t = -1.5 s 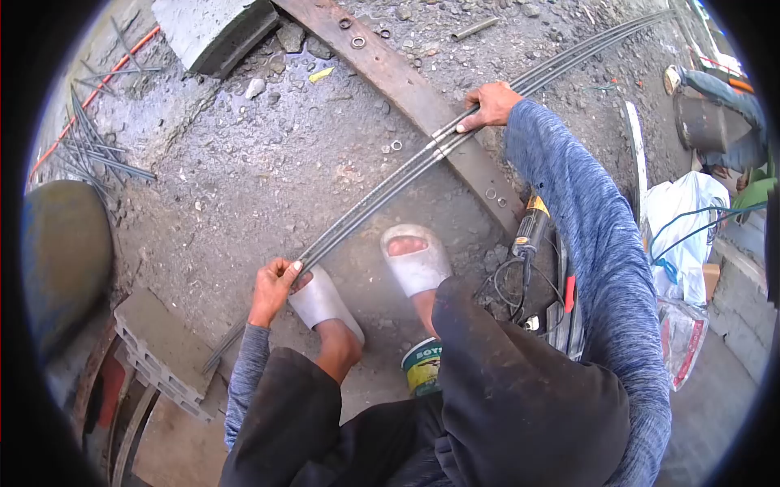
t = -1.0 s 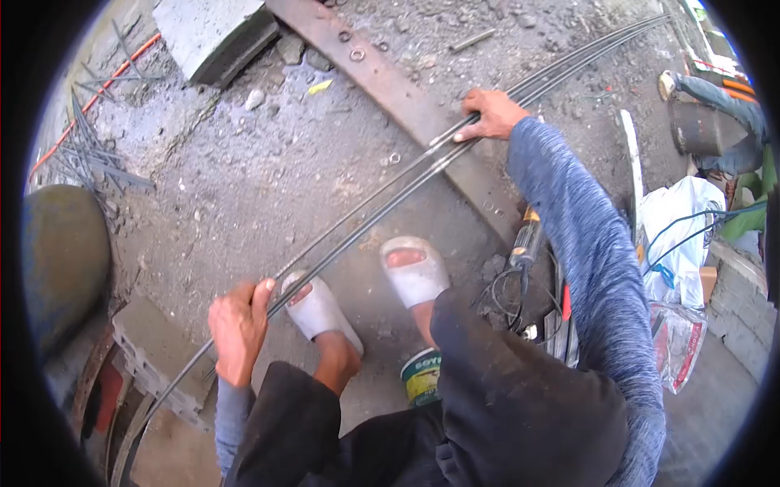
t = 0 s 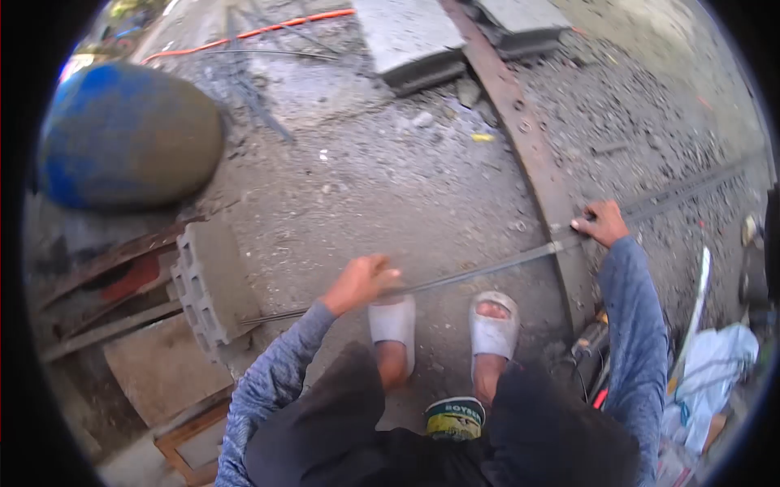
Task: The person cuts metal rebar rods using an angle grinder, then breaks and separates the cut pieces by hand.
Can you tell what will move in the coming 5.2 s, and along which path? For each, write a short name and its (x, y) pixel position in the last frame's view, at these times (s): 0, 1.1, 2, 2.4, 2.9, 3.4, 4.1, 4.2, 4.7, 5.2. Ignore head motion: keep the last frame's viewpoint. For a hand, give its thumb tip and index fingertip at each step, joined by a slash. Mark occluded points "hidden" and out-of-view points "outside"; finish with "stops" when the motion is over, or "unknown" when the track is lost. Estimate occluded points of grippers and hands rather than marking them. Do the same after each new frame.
cut steel rebar piece: (408, 287) (444, 277) (444, 285) (442, 276) (424, 273) (421, 293) (416, 255) (403, 269) (420, 289) (426, 304)
cut steel rebar piece: (408, 291) (445, 281) (444, 291) (442, 284) (415, 293) stops
left hand: (390, 269)/(380, 258) (408, 288)/(399, 297) (412, 301)/(395, 312) (413, 293)/(398, 300) (436, 284)/(409, 287) (413, 306)/(402, 304) (449, 267)/(420, 267) (411, 284)/(395, 286) (417, 296)/(397, 308) (398, 323)/(392, 335)
right hand: (574, 226)/(586, 218) (580, 250)/(590, 224) (584, 246)/(593, 231) (576, 240)/(591, 210) stops

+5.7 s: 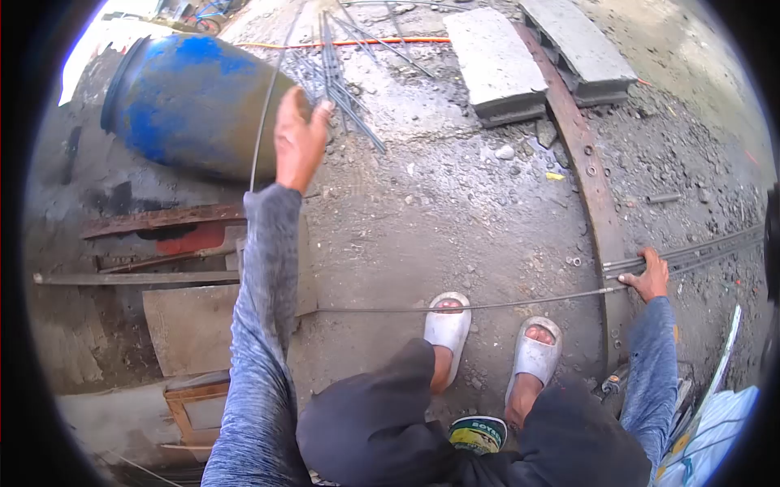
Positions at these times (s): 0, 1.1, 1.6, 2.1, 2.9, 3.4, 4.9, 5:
bundle of long steel rebar rods: (692, 256) (696, 255) (699, 255) (694, 252) (691, 250) (706, 249) (587, 290) (575, 289)
cut steel rebar piece: (469, 307) (490, 318) (482, 294) (500, 276) (334, 233) hidden hidden hidden
left hand: (334, 115)/(316, 102) (484, 321)/(469, 329) (485, 301)/(473, 303) (526, 288)/(504, 284) (349, 181)/(346, 186) (472, 313)/(477, 296) (432, 313)/(422, 317) (431, 310)/(423, 313)
right hand: (624, 281)/(640, 255) (628, 284)/(642, 252) (628, 282)/(642, 253) (627, 280)/(640, 252) (632, 283)/(649, 250) (668, 253)/(655, 248) (600, 290)/(587, 284) (587, 289)/(579, 286)

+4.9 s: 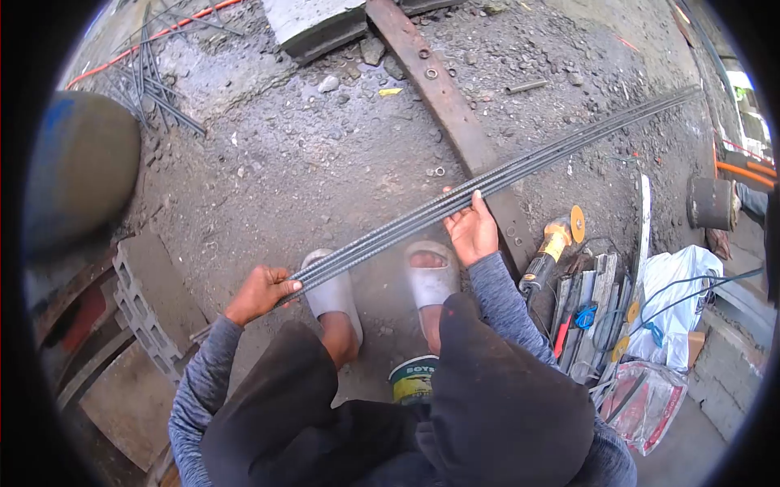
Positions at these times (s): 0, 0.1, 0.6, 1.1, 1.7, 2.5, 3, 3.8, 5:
bundle of long steel rebar rods: (461, 198) (448, 202) (442, 199) (431, 208) (453, 196) (379, 228) stops
left hand: (299, 284)/(293, 292) (299, 280)/(294, 287) (318, 279)/(306, 270) (318, 275)/(312, 269) (314, 275)/(303, 278) (282, 290)/(277, 289) (274, 287)/(271, 289) (267, 290)/(263, 286) (261, 300)/(258, 292)
right hand: (476, 194)/(459, 192) (462, 197)/(450, 196) (442, 211)/(450, 189) (426, 199)/(436, 192) (425, 214)/(440, 206) (388, 220)/(408, 212) (373, 224)/(391, 215) (398, 217)/(404, 209) (398, 224)/(402, 215)

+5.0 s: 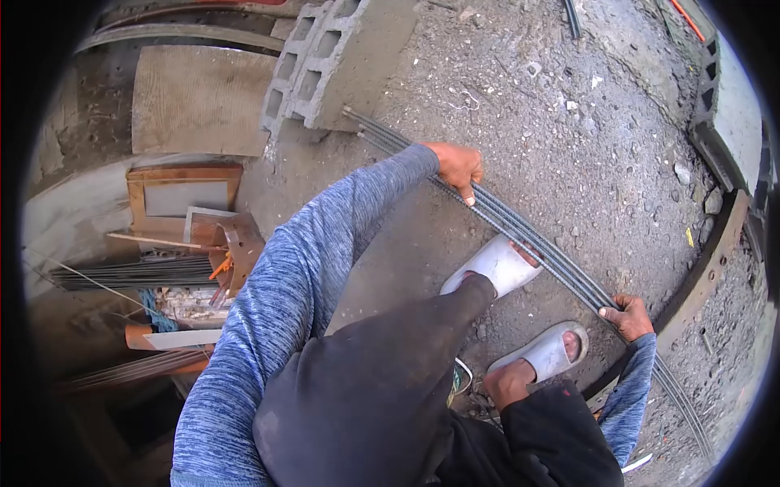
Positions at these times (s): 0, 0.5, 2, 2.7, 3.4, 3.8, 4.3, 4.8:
bundle of long steel rebar rods: (580, 285) (579, 283) (583, 286) (583, 285) (598, 304) (645, 373) stops
left hand: (464, 205)/(464, 191) (441, 187)/(439, 175) (457, 211)/(459, 196) (448, 202)/(451, 187) (448, 203)/(458, 174) (349, 173)/(453, 175) (279, 389)/(341, 373) outside
right hand: (602, 314)/(607, 311) (584, 295)/(591, 297) (589, 316)/(597, 306) (583, 308)/(591, 296) (577, 301)/(591, 282) (633, 473)/(651, 437) (499, 485)/(511, 456) (606, 420)/(595, 411)

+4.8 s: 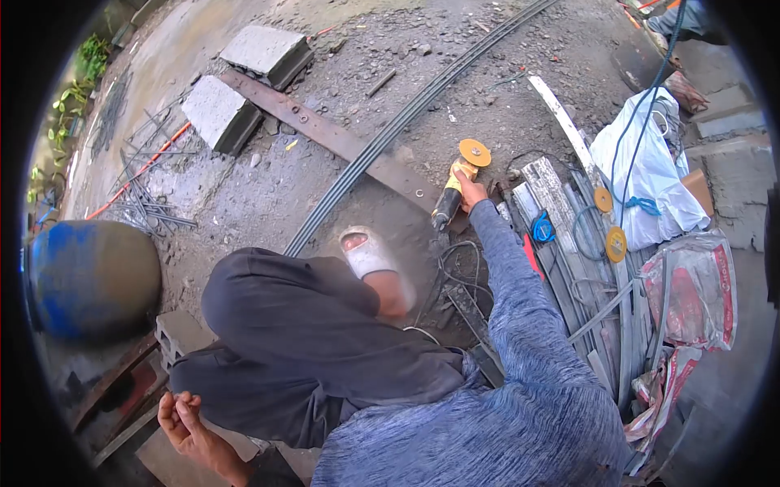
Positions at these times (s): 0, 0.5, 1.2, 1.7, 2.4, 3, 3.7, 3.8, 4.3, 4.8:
yellow and black angle grinder: (457, 185) (466, 175) (472, 185) (461, 194) (412, 170) (394, 164) (392, 160) (391, 160) (398, 163) (400, 165)
left hand: (176, 406)/(168, 394) (385, 288)/(369, 234) (432, 288)/(417, 254) (431, 288)/(408, 253) (308, 222)/(283, 211) (316, 235)/(304, 230) (314, 236)/(305, 230) stops
right hand: (454, 172)/(460, 185) (463, 172)/(452, 172) (489, 166)/(465, 157) (467, 176)/(450, 169) (408, 195)/(415, 176) (392, 184)/(398, 164) (389, 182)/(396, 162) (388, 181)/(395, 162) (396, 184)/(401, 164) (396, 186)/(401, 166)

